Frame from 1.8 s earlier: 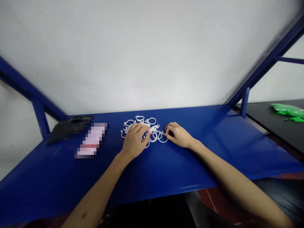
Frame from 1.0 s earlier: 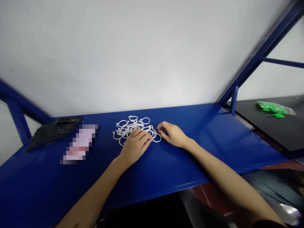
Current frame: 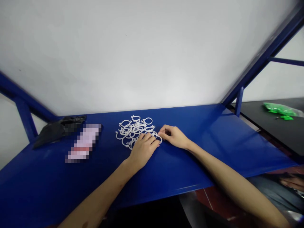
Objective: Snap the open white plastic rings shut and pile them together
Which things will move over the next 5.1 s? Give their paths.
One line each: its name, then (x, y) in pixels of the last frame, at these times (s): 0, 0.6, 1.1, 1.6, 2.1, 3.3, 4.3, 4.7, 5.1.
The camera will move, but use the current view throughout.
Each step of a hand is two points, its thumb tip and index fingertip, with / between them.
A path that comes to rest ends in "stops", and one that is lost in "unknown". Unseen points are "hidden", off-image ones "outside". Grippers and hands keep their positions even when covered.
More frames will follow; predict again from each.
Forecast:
white plastic snap ring: (158, 139) (162, 131) (161, 136) (158, 136) (155, 134) (189, 122) stops
white plastic snap ring: hidden hidden hidden hidden (158, 139) (158, 139) (158, 139) (155, 141) (174, 123)
right hand: (159, 133)/(160, 135) (165, 128)/(165, 129) (162, 132)/(162, 133) (160, 133)/(160, 136) (157, 133)/(155, 132) (190, 119)/(189, 119) (160, 133)/(158, 132) (158, 139)/(156, 142) (173, 121)/(171, 123)

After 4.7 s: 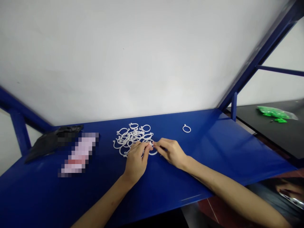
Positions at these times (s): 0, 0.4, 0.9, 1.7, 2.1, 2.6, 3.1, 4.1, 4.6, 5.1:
white plastic snap ring: (152, 149) (171, 130) (175, 130) (181, 129) stops
white plastic snap ring: hidden hidden hidden (148, 143) (153, 147) (153, 151) (156, 147) (185, 128) stops
left hand: (148, 145)/(151, 147) (150, 142)/(151, 142) (146, 141)/(148, 143) (146, 139)/(146, 137) (149, 142)/(151, 137) (152, 148)/(154, 147) (152, 145)/(153, 138) (153, 147)/(154, 148) (152, 148)/(150, 134) (147, 142)/(148, 142)
right hand: (156, 147)/(154, 150) (170, 128)/(168, 130) (176, 125)/(176, 121) (155, 142)/(154, 141) (156, 142)/(155, 142) (159, 149)/(154, 152) (158, 144)/(153, 144) (156, 142)/(155, 142) (158, 141)/(157, 139) (158, 141)/(157, 138)

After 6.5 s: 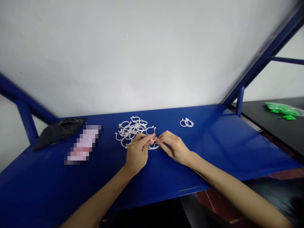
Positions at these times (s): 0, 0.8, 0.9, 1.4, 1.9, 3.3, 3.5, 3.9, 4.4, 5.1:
white plastic snap ring: (153, 144) (189, 120) stops
white plastic snap ring: hidden hidden (153, 145) (153, 141) (154, 142) (181, 120) stops
white plastic snap ring: (151, 131) (151, 131) (151, 131) (151, 131) (151, 131) (153, 136) (153, 136) (160, 137) (152, 135) (153, 140)
left hand: (151, 138)/(156, 134) (154, 143)/(155, 139) (153, 143)/(155, 141) (149, 136)/(150, 135) (152, 139)/(155, 134) (151, 140)/(152, 141) (150, 140)/(152, 140) (150, 139)/(152, 134) (149, 134)/(148, 131) (152, 137)/(152, 135)
right hand: (159, 144)/(155, 145) (192, 117)/(191, 117) (191, 117)/(191, 118) (166, 129)/(165, 125) (159, 142)/(153, 138) (162, 135)/(157, 130) (158, 141)/(155, 139) (160, 143)/(160, 137) (157, 140)/(154, 133) (158, 141)/(156, 143)

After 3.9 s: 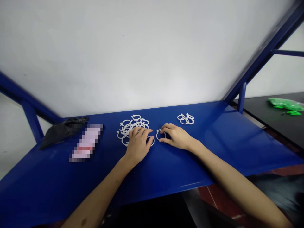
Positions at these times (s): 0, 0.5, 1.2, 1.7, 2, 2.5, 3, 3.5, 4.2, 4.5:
white plastic snap ring: (161, 135) (153, 133) (154, 137) (193, 109) (188, 111) (185, 110) (188, 111) (185, 114) (185, 114) hidden
left hand: (151, 136)/(153, 132) (150, 132)/(149, 129) (152, 135)/(152, 133) (149, 133)/(151, 131) (150, 133)/(152, 132) (149, 133)/(152, 133) (149, 133)/(152, 133) (147, 132)/(150, 131) (146, 132)/(148, 129) (148, 135)/(148, 131)
right hand: (160, 140)/(160, 135) (157, 137)/(155, 130) (158, 138)/(157, 140) (193, 108)/(192, 109) (187, 109)/(188, 111) (185, 109)/(185, 110) (186, 109)/(187, 111) (184, 112)/(184, 113) (151, 127)/(148, 122) (152, 127)/(152, 126)

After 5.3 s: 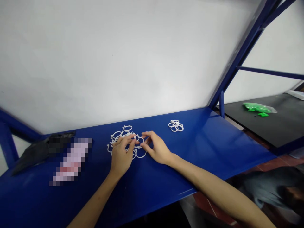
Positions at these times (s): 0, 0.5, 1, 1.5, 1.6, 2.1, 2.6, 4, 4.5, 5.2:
white plastic snap ring: (139, 141) (139, 142) (139, 146) (139, 148) (139, 148) (163, 131) (172, 126) hidden hidden hidden
white plastic snap ring: (141, 152) (141, 152) (141, 152) (141, 152) (141, 152) (141, 152) (141, 152) (146, 139) (171, 125) hidden
white plastic snap ring: hidden hidden hidden hidden hidden hidden hidden hidden (135, 140) (143, 140)
left hand: (134, 139)/(135, 136) (135, 140)/(137, 137) (138, 143)/(139, 141) (136, 143)/(139, 142) (137, 144)/(140, 141) (144, 149)/(143, 144) (144, 153)/(141, 153) (139, 143)/(140, 135) (135, 143)/(135, 144) (139, 142)/(139, 139)
right hand: (141, 145)/(141, 135) (143, 142)/(142, 140) (145, 145)/(143, 147) (144, 147)/(142, 149) (144, 147)/(142, 148) (165, 128)/(163, 127) (173, 124)/(173, 124) (148, 138)/(146, 139) (172, 121)/(172, 121) (148, 139)/(147, 136)

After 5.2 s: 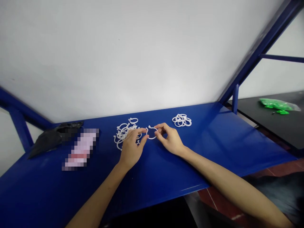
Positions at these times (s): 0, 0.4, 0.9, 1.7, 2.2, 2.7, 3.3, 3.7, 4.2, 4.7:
white plastic snap ring: (152, 132) (148, 140) (168, 114) (181, 114) (177, 115) stops
white plastic snap ring: hidden hidden hidden hidden (136, 133) (141, 134) (148, 133) (150, 134) (149, 139) (149, 141)
white plastic snap ring: hidden hidden hidden hidden hidden (139, 136) (148, 135) (147, 143) stops
left hand: (146, 135)/(147, 132) (143, 136)/(145, 137) (141, 134)/(141, 130) (135, 133)/(137, 131) (127, 131)/(133, 129) (130, 129)/(134, 127) (144, 136)/(146, 131) (144, 134)/(145, 131) (146, 134)/(146, 134) (147, 138)/(150, 139)
right hand: (155, 133)/(154, 129) (153, 139)/(153, 142) (168, 114)/(170, 116) (180, 113)/(182, 113) (151, 132)/(148, 127) (146, 139)/(144, 138) (154, 135)/(152, 136) (155, 132)/(153, 138) (152, 137)/(152, 135) (154, 143)/(150, 145)

